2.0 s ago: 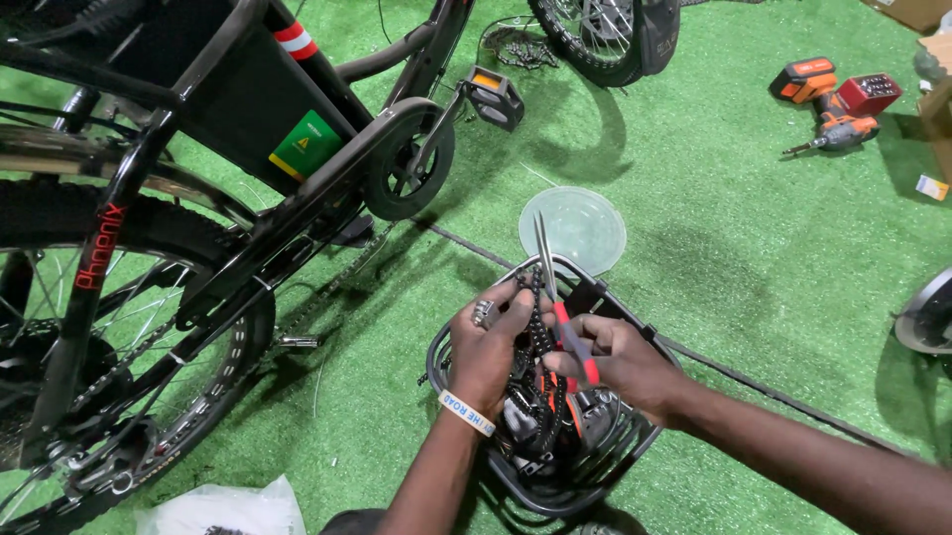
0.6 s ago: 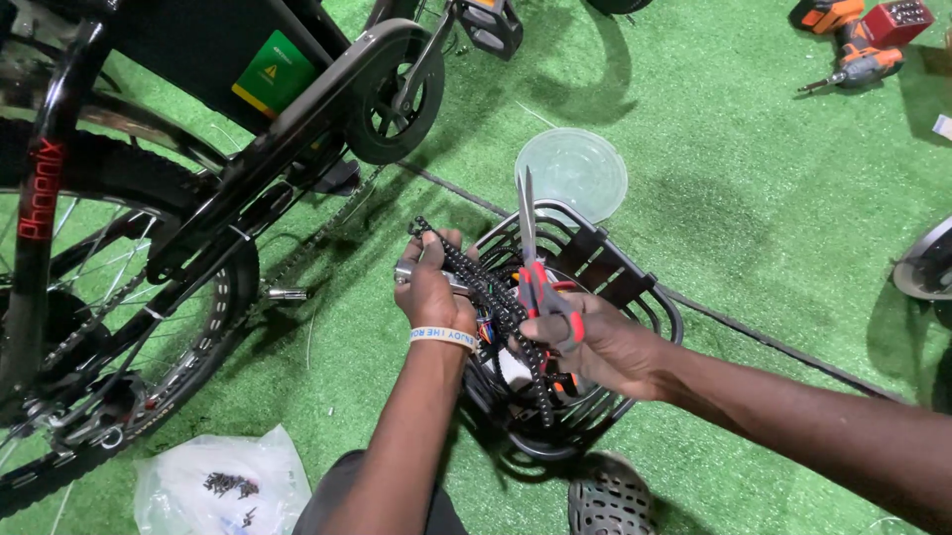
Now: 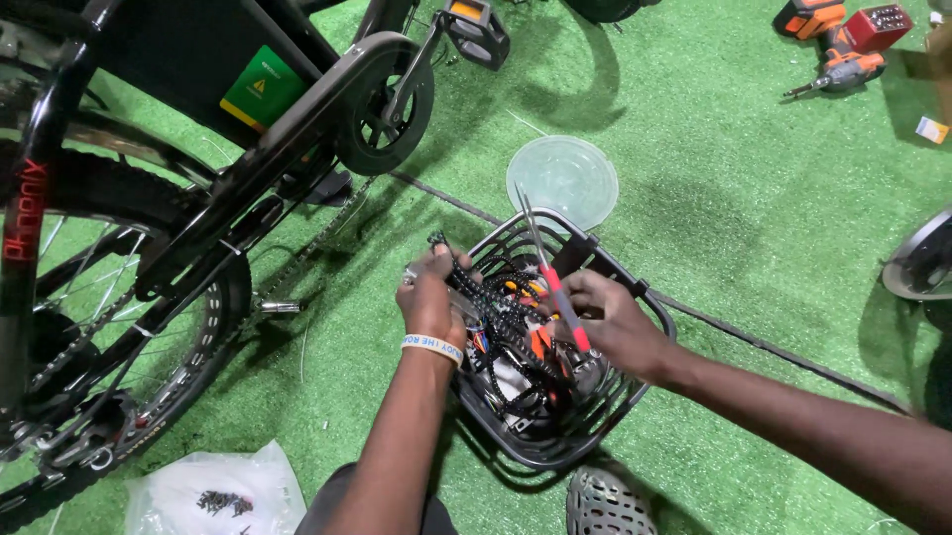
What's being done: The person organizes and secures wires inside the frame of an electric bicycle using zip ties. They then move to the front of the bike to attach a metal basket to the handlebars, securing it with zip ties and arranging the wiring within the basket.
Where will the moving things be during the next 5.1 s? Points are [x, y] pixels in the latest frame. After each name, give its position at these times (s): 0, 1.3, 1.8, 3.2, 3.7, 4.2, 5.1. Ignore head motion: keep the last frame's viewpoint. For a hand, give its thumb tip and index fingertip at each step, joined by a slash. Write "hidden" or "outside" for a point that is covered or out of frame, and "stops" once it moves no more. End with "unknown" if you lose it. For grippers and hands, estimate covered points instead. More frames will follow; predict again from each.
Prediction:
red-handled scissors: [556, 290] [612, 274] [631, 222] hidden hidden hidden outside
black wire basket of tools and parts: [538, 349] [548, 339] [545, 315] hidden hidden hidden outside
black spiral cable wrap: [479, 297] hidden [414, 322] hidden hidden hidden outside
silver folding hex key set: [434, 290] hidden [400, 357] hidden hidden hidden hidden
left hand: [439, 251]/[444, 250] [531, 372]/[526, 357] [421, 347]/[415, 360] unknown
right hand: [544, 330]/[551, 296] [613, 301]/[612, 282] [611, 256]/[617, 243] unknown

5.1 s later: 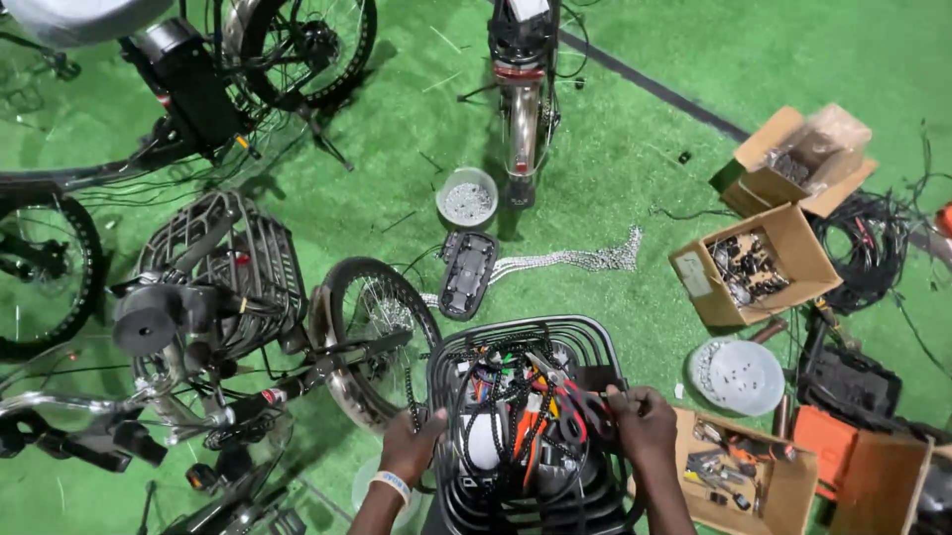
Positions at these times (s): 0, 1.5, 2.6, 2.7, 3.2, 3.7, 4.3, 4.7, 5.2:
red-handled scissors: [577, 398] [533, 259] stops
black wire basket of tools and parts: [527, 428] [506, 351] [507, 350] [507, 352] [528, 271] [520, 258] stops
black spiral cable wrap: [411, 394] [472, 391] [505, 349] [503, 353] [492, 307] [512, 263] [480, 270] [488, 256] [452, 286]
silver folding hex key set: hidden [478, 397] [497, 365] [499, 362] [499, 316] [519, 277] [488, 282] [498, 272] [351, 269]
left hand: [444, 410]/[419, 438] [485, 390]/[483, 394] [509, 341]/[505, 346] [509, 353]/[504, 350] [494, 306]/[491, 303] [512, 263]/[511, 256] [469, 272]/[464, 268] [474, 261]/[465, 257] [358, 241]/[370, 251]
right hand: [614, 389]/[625, 409] [531, 304]/[531, 307] [518, 322]/[528, 319] [524, 316]/[528, 313] [549, 240]/[554, 234] [523, 261]/[520, 269] [538, 234]/[526, 240] [532, 257]/[511, 252] [385, 194]/[422, 224]

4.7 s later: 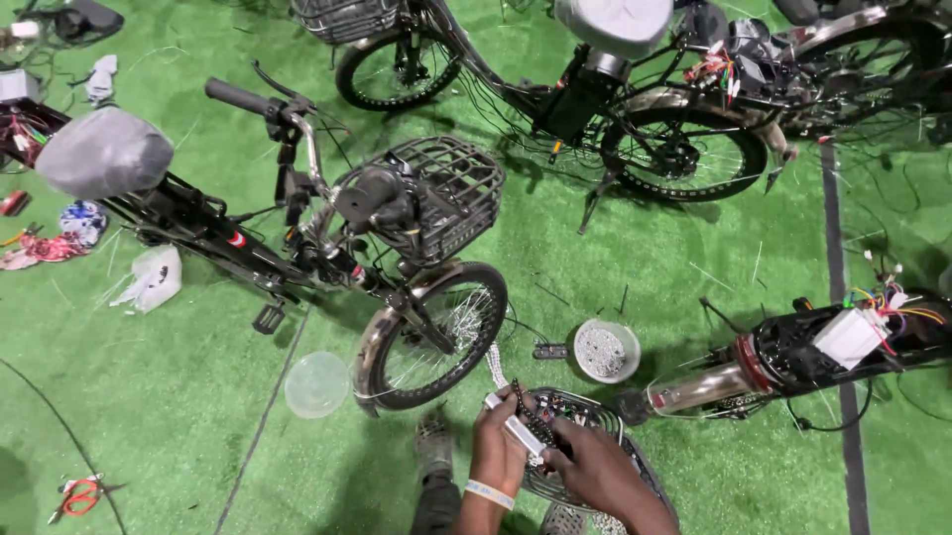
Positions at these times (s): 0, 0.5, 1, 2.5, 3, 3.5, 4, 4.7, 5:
black spiral cable wrap: [527, 410] [464, 404] [512, 228] [462, 135] [454, 54] [443, 67] [448, 70] [462, 201] [451, 215]
silver folding hex key set: [516, 427] [448, 311] [464, 250] [449, 111] [454, 53] [448, 89] [453, 98] [490, 217] [497, 202]
black electric bicycle with lidded basket: [283, 275] [283, 275] [283, 275] [283, 275] [320, 220] [304, 248] [307, 212] [306, 198] [306, 198]
left hand: [516, 400]/[517, 388] [471, 308]/[469, 319] [486, 250]/[493, 249] [466, 111]/[454, 120] [464, 42]/[455, 62] [454, 64]/[442, 94] [459, 73]/[450, 101] [492, 196]/[484, 205] [465, 190]/[467, 211]
right hand: [542, 457]/[541, 432] [516, 314]/[506, 356] [481, 218]/[467, 227] [452, 147]/[461, 152] [409, 20]/[411, 48] [401, 146]/[392, 147] [445, 84]/[440, 88] [528, 101]/[537, 82] [572, 80]/[578, 110]

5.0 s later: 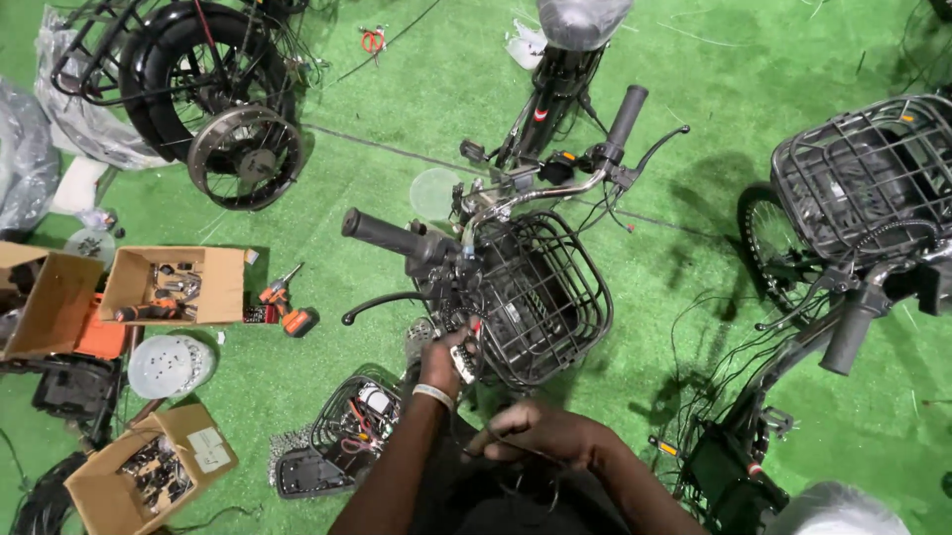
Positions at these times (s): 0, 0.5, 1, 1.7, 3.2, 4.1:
black spiral cable wrap: [451, 315] [441, 343] [411, 332] [412, 321] [439, 336] [466, 325]
silver folding hex key set: [463, 363] [434, 401] [409, 353] [401, 347] hidden [450, 340]
left hand: [467, 330]/[466, 332] [443, 353]/[444, 361] [422, 349]/[416, 358] [415, 335]/[415, 348] [396, 277]/[431, 292] [476, 341]/[466, 347]
right hand: [485, 454]/[469, 456] [450, 472]/[445, 478] [483, 331]/[496, 314] [455, 421]/[455, 413] [610, 353]/[633, 362] [552, 312]/[582, 299]

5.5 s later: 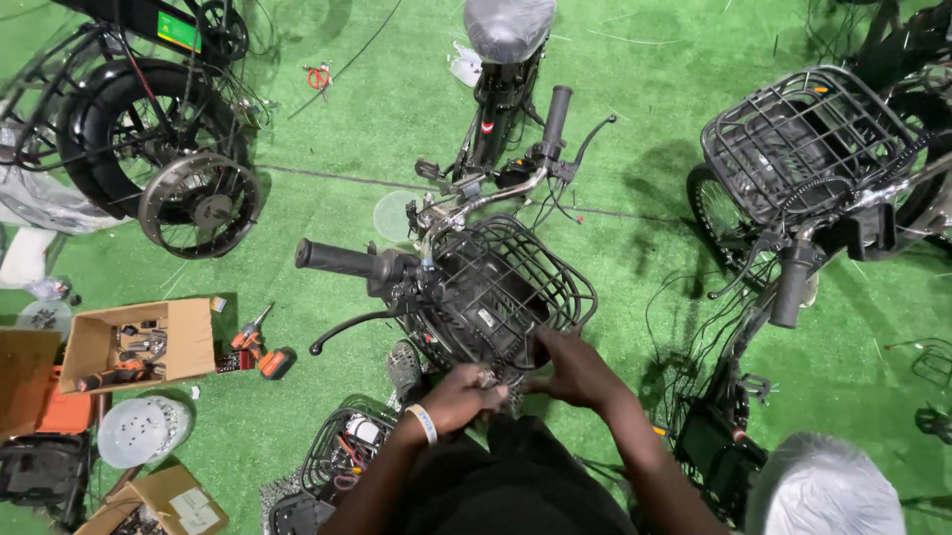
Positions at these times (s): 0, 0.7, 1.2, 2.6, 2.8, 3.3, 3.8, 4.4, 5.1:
black spiral cable wrap: hidden [538, 368] [549, 376] [554, 369] [573, 385] [560, 357] hidden hidden hidden
silver folding hex key set: [489, 382] hidden hidden [438, 351] [470, 344] [463, 324] [487, 315] [489, 291] [463, 280]
left hand: [505, 393]/[498, 403] [552, 366]/[556, 358] [549, 366]/[529, 342] [460, 337]/[456, 342] [486, 312]/[484, 317] [479, 330]/[476, 325] [498, 322]/[498, 302] [473, 294]/[474, 283] [425, 285]/[436, 273]
right hand: [522, 390]/[535, 359] [548, 323]/[551, 316] [546, 336]/[550, 311] [540, 318]/[531, 310] [542, 337]/[536, 331] [547, 332]/[546, 320] [521, 334]/[526, 323] [494, 311]/[498, 305] [452, 284]/[459, 292]

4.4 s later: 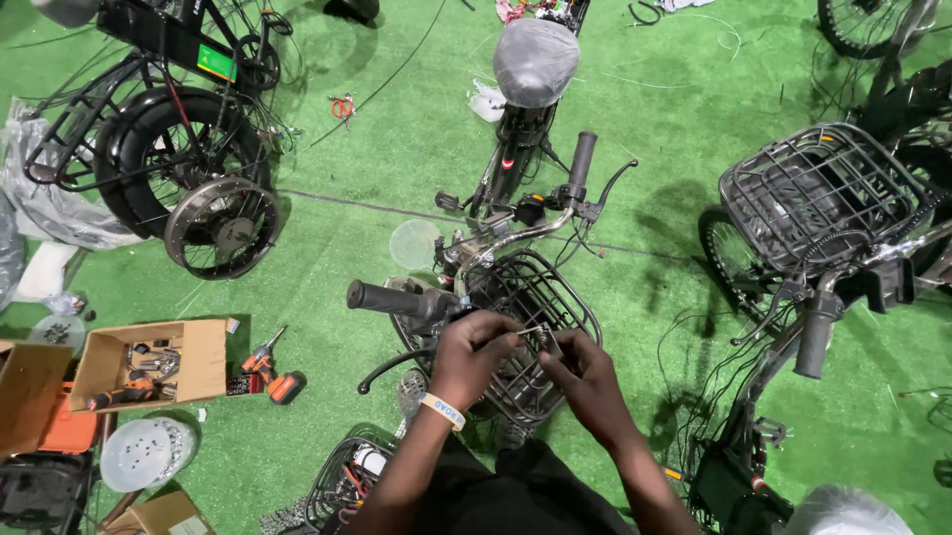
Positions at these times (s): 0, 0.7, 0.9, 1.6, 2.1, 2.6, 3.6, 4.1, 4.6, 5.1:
silver folding hex key set: [535, 336] [515, 327] [497, 328] [364, 230] [248, 192] [169, 63] outside [284, 47] [402, 142] [441, 178]
black electric bicycle with lidded basket: [491, 220] [491, 220] [491, 220] [491, 220] [491, 220] [491, 220] [491, 220] [491, 220] [382, 90] [405, 69]
left hand: [520, 339]/[521, 328] [479, 330]/[489, 319] [464, 332]/[471, 322] [314, 231]/[326, 217] [275, 192]/[285, 193] [149, 34]/[160, 40] outside [285, 52]/[283, 59] [392, 146]/[403, 157] [431, 177]/[439, 182]
right hand: [540, 356]/[543, 350] [503, 330]/[508, 336] [487, 330]/[488, 330] [394, 216]/[393, 237] [195, 181]/[218, 164] [167, 84]/[188, 88] outside [292, 98]/[299, 118] [381, 233]/[403, 262] [377, 206]/[397, 245]

